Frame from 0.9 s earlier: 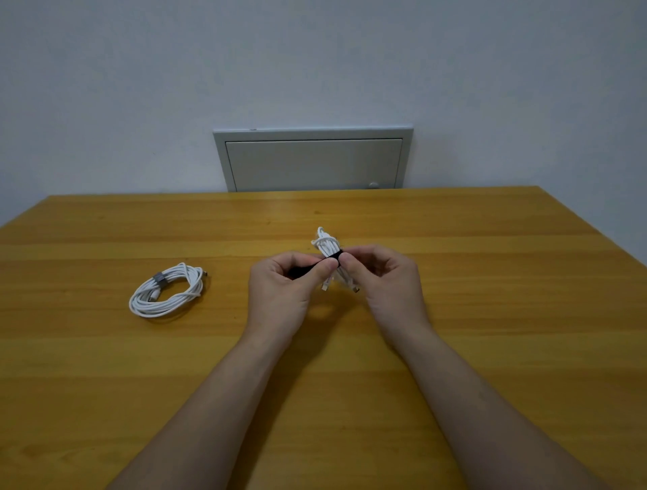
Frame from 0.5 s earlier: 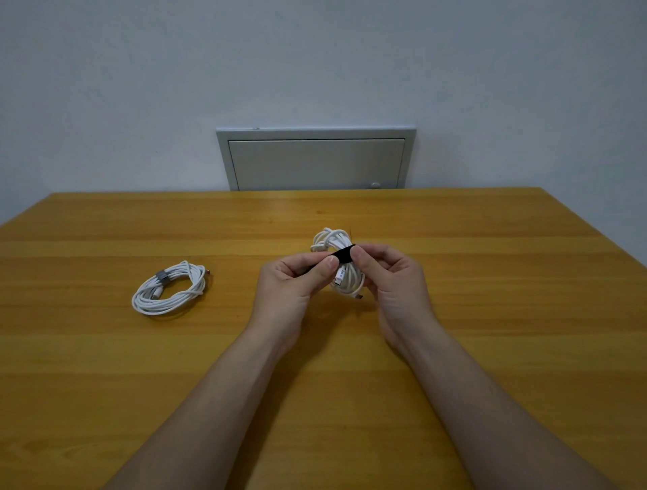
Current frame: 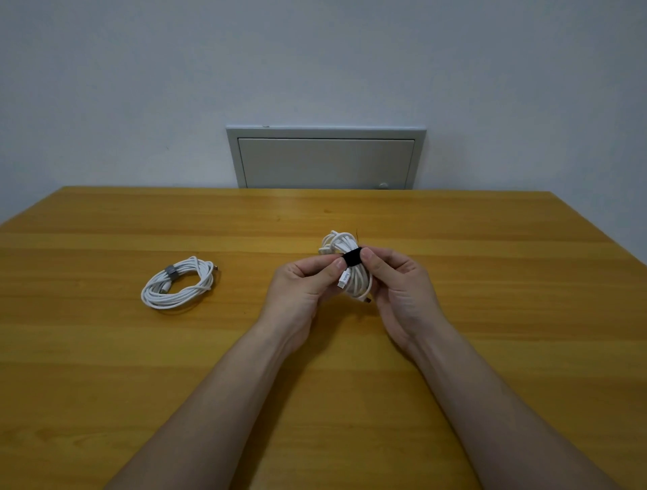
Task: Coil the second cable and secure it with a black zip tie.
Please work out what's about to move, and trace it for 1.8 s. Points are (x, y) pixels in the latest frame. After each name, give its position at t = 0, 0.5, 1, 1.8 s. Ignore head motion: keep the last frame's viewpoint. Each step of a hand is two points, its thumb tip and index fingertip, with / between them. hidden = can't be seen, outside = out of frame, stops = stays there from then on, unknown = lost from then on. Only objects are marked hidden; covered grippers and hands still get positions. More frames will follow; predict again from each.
coiled white cable: (348, 264) (342, 268) (346, 264) (319, 253)
black cable tie strap: (352, 258) (341, 261) (343, 257) (326, 268)
left hand: (346, 263)/(348, 256) (345, 264)/(344, 260) (335, 263)/(349, 257) (337, 271)/(322, 274)
right hand: (362, 254)/(355, 251) (354, 261)/(347, 256) (358, 256)/(353, 250) (331, 271)/(338, 263)

